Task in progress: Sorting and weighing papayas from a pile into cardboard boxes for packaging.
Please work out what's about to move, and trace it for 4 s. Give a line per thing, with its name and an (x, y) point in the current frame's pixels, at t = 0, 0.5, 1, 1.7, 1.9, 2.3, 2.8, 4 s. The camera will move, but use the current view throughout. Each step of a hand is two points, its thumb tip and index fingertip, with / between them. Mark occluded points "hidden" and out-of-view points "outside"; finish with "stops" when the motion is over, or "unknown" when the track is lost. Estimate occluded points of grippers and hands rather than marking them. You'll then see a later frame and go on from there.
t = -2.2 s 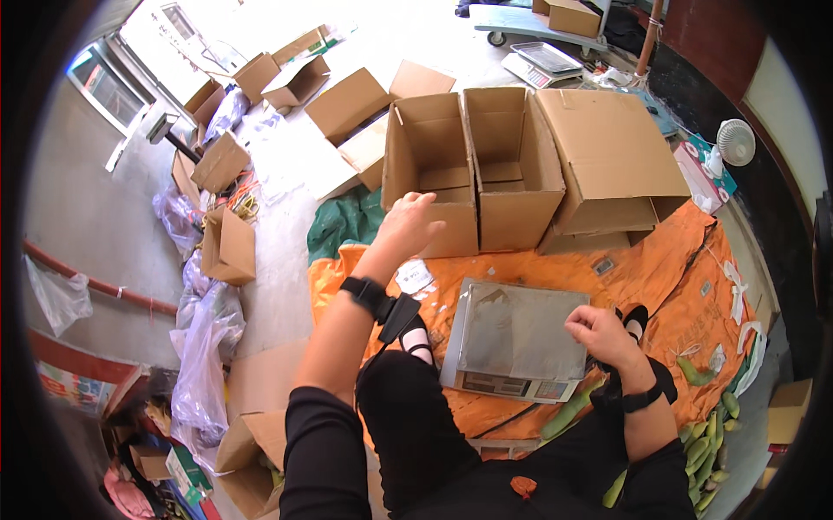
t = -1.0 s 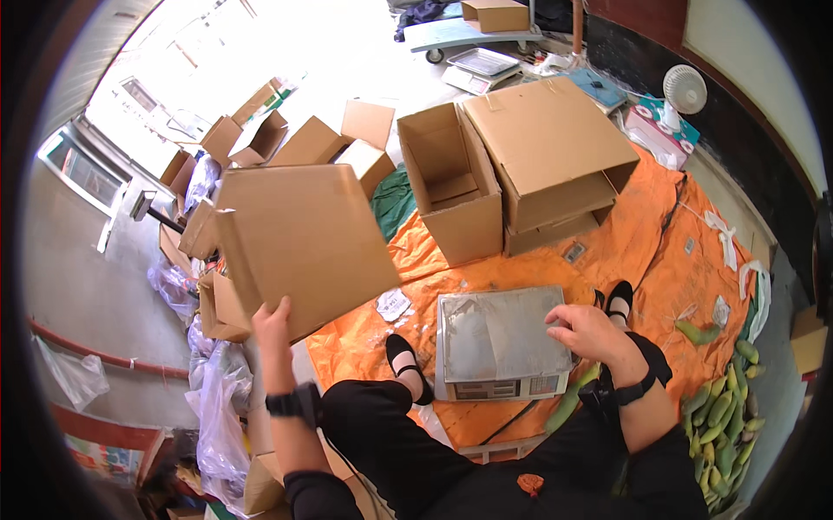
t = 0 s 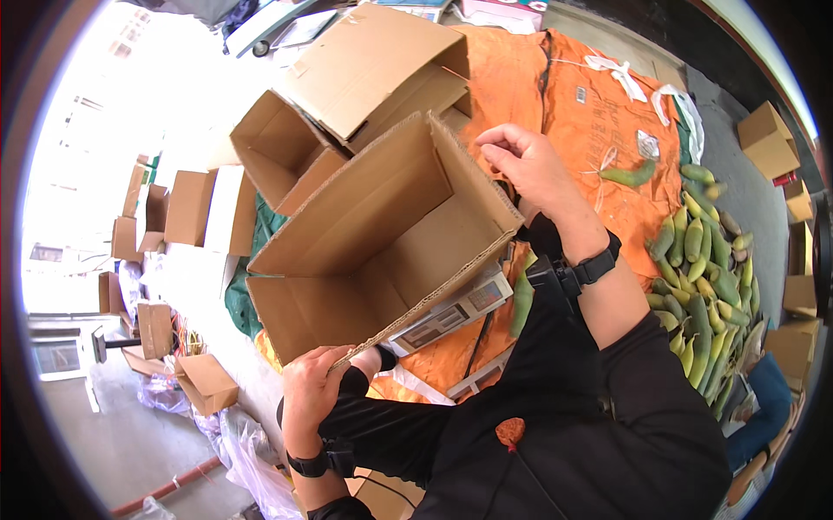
green papaya: hidden hidden hidden (558, 280) (564, 273) (567, 269) (626, 201) (355, 273)
left hand: (344, 363)/(344, 352) (347, 368)/(341, 339) (386, 335)/(374, 311) (379, 337)/(367, 315) (376, 339)/(365, 316) (382, 335)/(368, 314) (387, 331)/(371, 307) (331, 314)/(327, 272)
right hand: (485, 149)/(480, 147) (481, 158)/(475, 157) (586, 136)/(575, 135) (558, 278)/(569, 279) (551, 276)/(568, 276) (550, 283)/(567, 275) (615, 208)/(638, 187) (411, 197)/(417, 176)

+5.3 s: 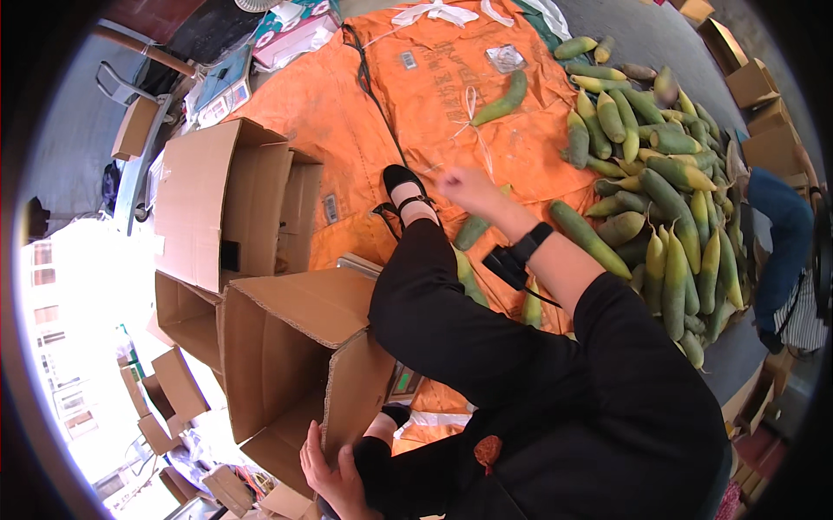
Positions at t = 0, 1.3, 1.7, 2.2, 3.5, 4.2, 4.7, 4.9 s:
green-yellow papaya: (467, 278) (497, 153) (222, 414) (291, 409) (323, 355) stops
green papaya with yellow tip: (472, 229) (472, 229) (472, 229) (472, 229) (472, 229) (515, 210) (249, 372) (277, 440)
left hand: (345, 442)/(315, 422) (342, 444)/(311, 423) (312, 454)/(240, 434) (302, 453)/(274, 428) (311, 438)/(300, 409) (310, 463)/(296, 442) (285, 464)/(241, 450) (284, 467)/(227, 462)
right hand: (444, 189)/(449, 193) (511, 151)/(519, 115) (247, 367)/(226, 302) (318, 239)/(304, 215) (459, 235)/(463, 221) (531, 198)/(523, 188) (329, 361)/(261, 327) (290, 445)/(256, 440)

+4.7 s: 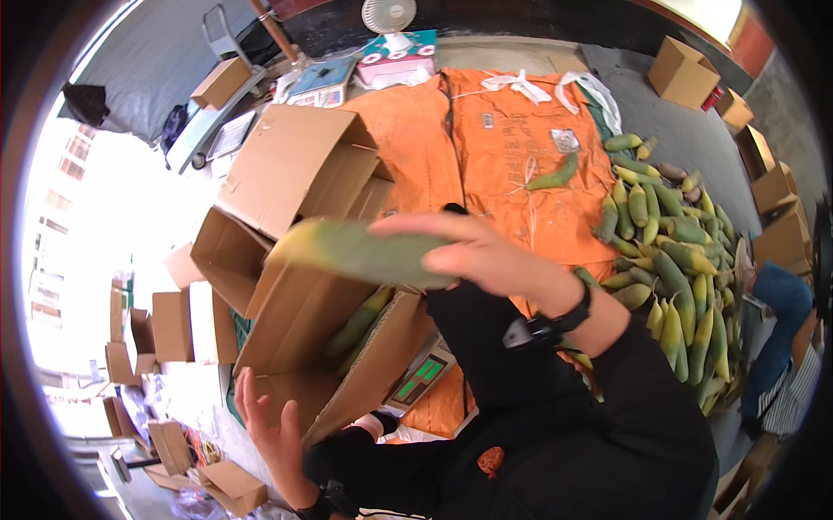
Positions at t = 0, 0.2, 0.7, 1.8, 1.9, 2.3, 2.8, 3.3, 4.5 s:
green papaya with yellow tip: (364, 252) (318, 355) (323, 361) hidden hidden hidden hidden hidden hidden
long green papaya: (596, 294) (596, 294) (596, 294) (596, 294) (596, 294) (593, 286) (583, 293) (540, 213) (369, 320)
left hand: (286, 403)/(249, 372) (285, 403)/(233, 373) (310, 392)/(293, 367) (306, 406)/(307, 397) (307, 405)/(308, 397) (316, 398)/(317, 390) (323, 393)/(325, 386) (321, 403)/(320, 389) (331, 386)/(333, 374)
right hand: (432, 263)/(381, 231) (347, 343)/(303, 339) (337, 331)/(330, 317) (461, 234)/(458, 225) (480, 234)/(478, 223) (586, 303)/(600, 290) (574, 314)/(587, 305) (531, 251)/(536, 216) (336, 365)/(327, 352)

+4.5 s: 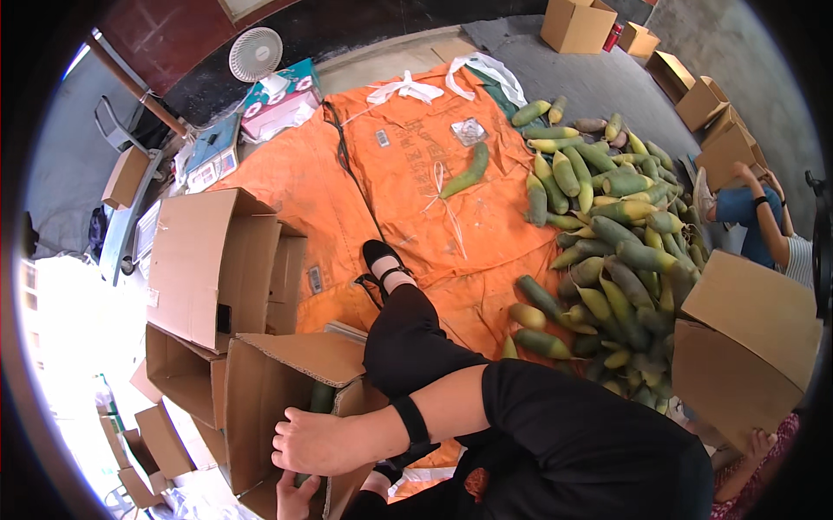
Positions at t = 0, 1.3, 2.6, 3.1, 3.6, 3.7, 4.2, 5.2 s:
long green-yellow papaya: hidden hidden (508, 298) (259, 437) (308, 468) (313, 460) (332, 420) (332, 420)
large green papaya: hidden hidden hidden (500, 318) (500, 318) (500, 318) (500, 318) (509, 300)
left hand: (315, 477)/(313, 463) (319, 512)/(310, 499) (319, 514)/(306, 502) outside outside/(284, 514) (284, 506)/(292, 498) (305, 482)/(295, 469) (308, 494)/(298, 484)
right hand: (308, 462)/(294, 454) (423, 288)/(419, 285) (508, 294)/(509, 273) (281, 478)/(242, 475) (321, 501)/(301, 497) (320, 496)/(299, 491) (442, 267)/(440, 261) (503, 299)/(514, 294)

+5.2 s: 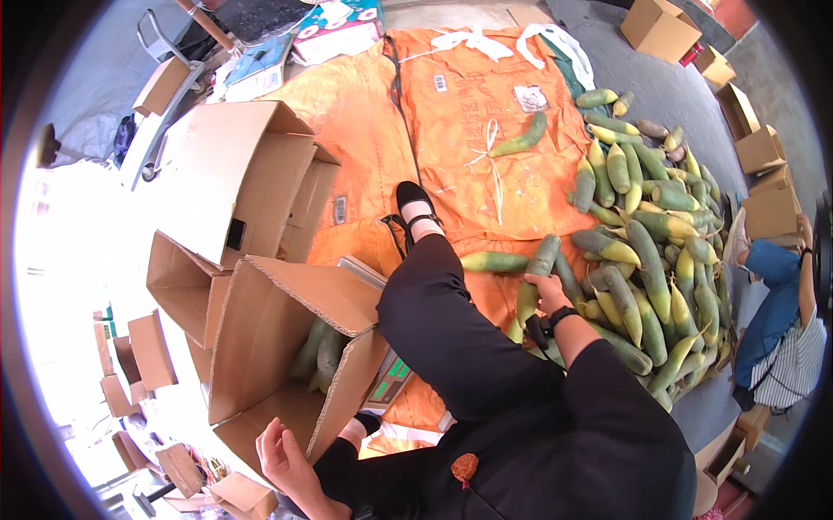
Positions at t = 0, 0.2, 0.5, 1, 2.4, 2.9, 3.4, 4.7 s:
large green papaya: (536, 277) (538, 255) (521, 158) (242, 359) (303, 342) stops
left hand: (285, 433)/(278, 420) (287, 434)/(279, 421) (280, 439)/(269, 425) (293, 454)/(228, 427) (276, 439)/(270, 427) (282, 433)/(277, 423) (289, 430)/(278, 420) (249, 460)/(246, 440)
right hand: (530, 274)/(541, 272) (532, 255)/(539, 249) (527, 170)/(525, 144) (249, 436)/(233, 358) (509, 263)/(509, 252) (509, 268)/(505, 250) (524, 253)/(525, 237) (301, 369)/(300, 363)

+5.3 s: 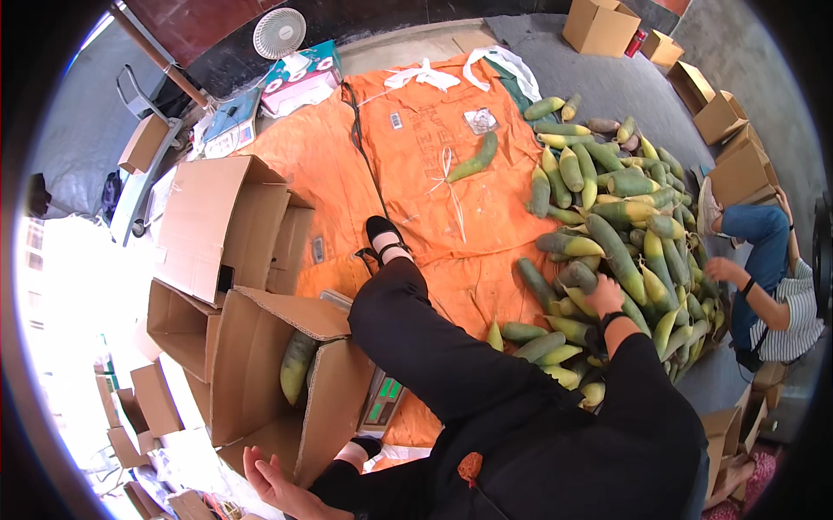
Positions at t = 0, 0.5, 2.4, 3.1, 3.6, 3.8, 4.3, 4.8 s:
dark green papaya: (596, 289) (563, 275) hidden hidden hidden hidden (290, 415) hidden
green papaya with yellow end: (569, 244) (569, 244) (569, 244) (569, 244) (558, 267) (524, 248) (264, 337) (271, 430)
left hand: (255, 462)/(251, 450) (265, 460)/(253, 448) (270, 458)/(257, 445) (273, 468)/(262, 458) (276, 457)/(266, 449) (270, 462)/(259, 450) (259, 466)/(235, 453) (293, 448)/(257, 415)
right hand: (587, 297)/(600, 279) (560, 291)/(562, 260) (466, 275)/(464, 272) (581, 252)/(579, 241) (567, 284)/(577, 267) (544, 275)/(550, 252) (332, 324)/(279, 289) (283, 424)/(261, 413)

